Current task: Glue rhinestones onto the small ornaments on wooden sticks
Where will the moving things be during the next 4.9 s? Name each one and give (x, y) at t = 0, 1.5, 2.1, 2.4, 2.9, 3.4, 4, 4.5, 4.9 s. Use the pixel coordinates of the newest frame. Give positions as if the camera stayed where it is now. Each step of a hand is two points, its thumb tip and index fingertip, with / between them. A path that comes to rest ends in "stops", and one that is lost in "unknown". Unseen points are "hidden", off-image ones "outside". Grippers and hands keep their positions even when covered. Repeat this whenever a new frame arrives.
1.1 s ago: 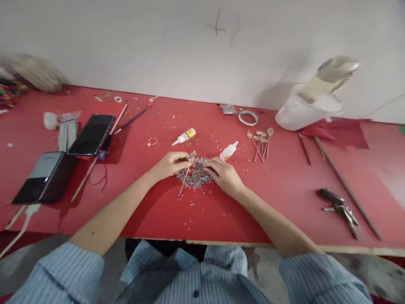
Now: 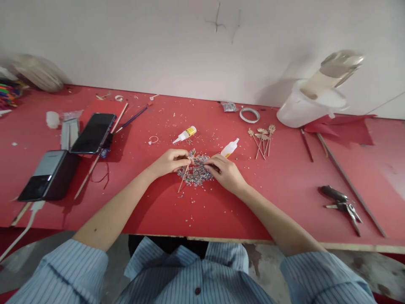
rhinestone ornament on wooden stick: (185, 171) (186, 172) (188, 173) (191, 181) (191, 178) (195, 184) (195, 182) (191, 180) (199, 185)
left hand: (191, 162)/(189, 166) (192, 163)/(191, 166) (193, 164)/(194, 167) (197, 170)/(198, 174) (196, 168)/(197, 171) (202, 175)/(204, 178) (200, 172)/(202, 175) (196, 171)/(198, 173) (204, 176)/(206, 178)
right hand: (207, 166)/(204, 166) (211, 172)/(209, 172) (215, 171)/(212, 172) (214, 173)/(212, 173) (217, 172)/(215, 173) (216, 172)/(215, 173) (218, 168)/(216, 169) stops

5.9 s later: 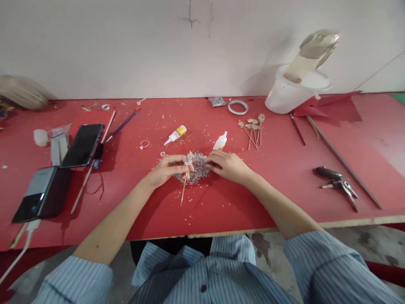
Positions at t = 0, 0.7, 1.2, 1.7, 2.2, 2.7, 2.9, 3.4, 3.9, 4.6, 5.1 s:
rhinestone ornament on wooden stick: (185, 178) (187, 180) (187, 180) (186, 177) (177, 173) (177, 177) (179, 187) (177, 176) (178, 178) (177, 174) (184, 181)
left hand: (189, 169)/(191, 171) (190, 169)/(192, 171) (190, 169)/(194, 172) (189, 166)/(192, 169) (180, 162)/(183, 165) (181, 166)/(184, 169) (186, 177)/(189, 180) (181, 166)/(185, 168) (183, 168)/(187, 169) (181, 163)/(184, 165) (188, 171)/(192, 174)
right hand: (208, 165)/(206, 165) (207, 167)/(204, 166) (208, 160)/(206, 159) (205, 164)/(201, 162) (202, 168)/(198, 167) (204, 164)/(200, 162) (205, 163)/(201, 161) (202, 167)/(199, 167) (203, 166)/(200, 165) (204, 162)/(204, 162) (209, 162)/(207, 162)

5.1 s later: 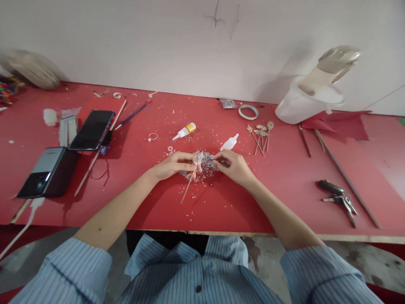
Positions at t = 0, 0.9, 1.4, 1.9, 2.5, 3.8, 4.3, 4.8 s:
rhinestone ornament on wooden stick: (191, 177) (192, 176) (191, 174) (190, 172) (192, 177) (197, 185) (193, 183) (190, 176)
short rhinestone picker pencil: (215, 159) (215, 163) (215, 158) (213, 158) (213, 160) (222, 154) (222, 156) (216, 163)
left hand: (197, 168)/(200, 171) (197, 165)/(200, 168) (196, 164)/(199, 167) (194, 161)/(196, 164) (197, 165)/(200, 168) (204, 174)/(207, 178) (201, 171)/(204, 174) (194, 165)/(197, 167)
right hand: (215, 162)/(214, 162) (216, 165)/(214, 165) (215, 160)/(214, 159) (215, 159)/(213, 159) (214, 162)/(213, 162) (223, 155)/(221, 156) (222, 158)/(220, 159) (216, 165)/(214, 166)

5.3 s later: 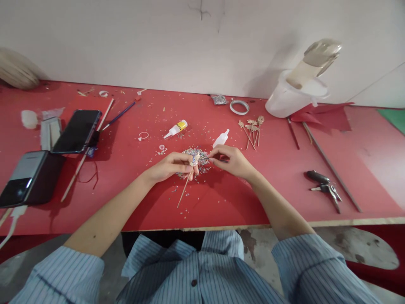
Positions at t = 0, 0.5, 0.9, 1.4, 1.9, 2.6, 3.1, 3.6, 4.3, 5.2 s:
rhinestone ornament on wooden stick: (187, 180) (186, 176) (187, 172) (186, 173) (185, 174) (186, 177) (186, 177) (186, 178) (184, 180) (178, 174)
left hand: (194, 169)/(197, 172) (192, 166)/(194, 169) (192, 162)/(193, 165) (192, 164)/(195, 166) (192, 164)/(194, 165) (195, 166)/(193, 170) (195, 166)/(193, 170) (195, 167)/(193, 172) (194, 168)/(193, 173) (189, 166)/(187, 170)
right hand: (211, 160)/(210, 160) (212, 163)/(211, 164) (212, 162)/(211, 164) (212, 163)/(210, 165) (211, 163)/(210, 165) (205, 161)/(205, 161) stops

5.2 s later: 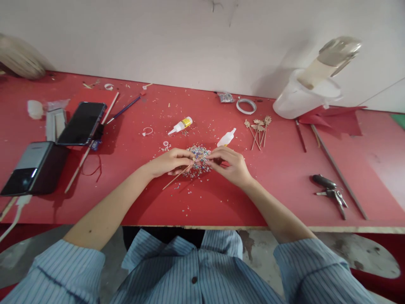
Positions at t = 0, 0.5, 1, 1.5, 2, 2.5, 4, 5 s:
rhinestone ornament on wooden stick: (182, 171) (179, 167) (176, 167) (173, 164) (177, 150) (180, 150) (175, 147) (175, 147)
short rhinestone picker pencil: (208, 158) (208, 158) (211, 151) (206, 155) (211, 148) (212, 150) (207, 151) (207, 152)
left hand: (194, 163)/(191, 168) (190, 161)/(191, 165) (192, 164)/(193, 169) (188, 160)/(187, 165) (193, 156)/(198, 158) (193, 149)/(195, 160) stops
right hand: (209, 163)/(207, 160) (207, 163)/(205, 160) (213, 153)/(209, 151) (197, 158)/(200, 164) (204, 149)/(208, 156) (204, 152)/(207, 160) (208, 155)/(204, 153) (208, 155)/(205, 153)

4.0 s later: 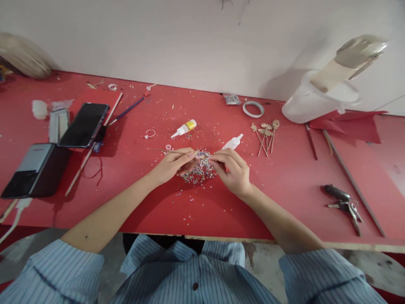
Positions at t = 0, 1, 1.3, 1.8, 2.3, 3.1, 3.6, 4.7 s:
rhinestone ornament on wooden stick: (178, 152) (178, 152) (178, 152) (174, 149) (169, 145) (172, 149) stops
left hand: (196, 153)/(195, 166) (196, 153)/(197, 166) (196, 154)/(198, 165) (192, 151)/(199, 161) (187, 147)/(192, 157) (186, 155)/(189, 164) stops
right hand: (212, 162)/(208, 160) (213, 162)/(209, 160) (212, 162)/(210, 160) (216, 157)/(213, 154) (209, 164)/(209, 165) (213, 177)/(212, 178) (213, 176)/(211, 177) (207, 181)/(205, 182)

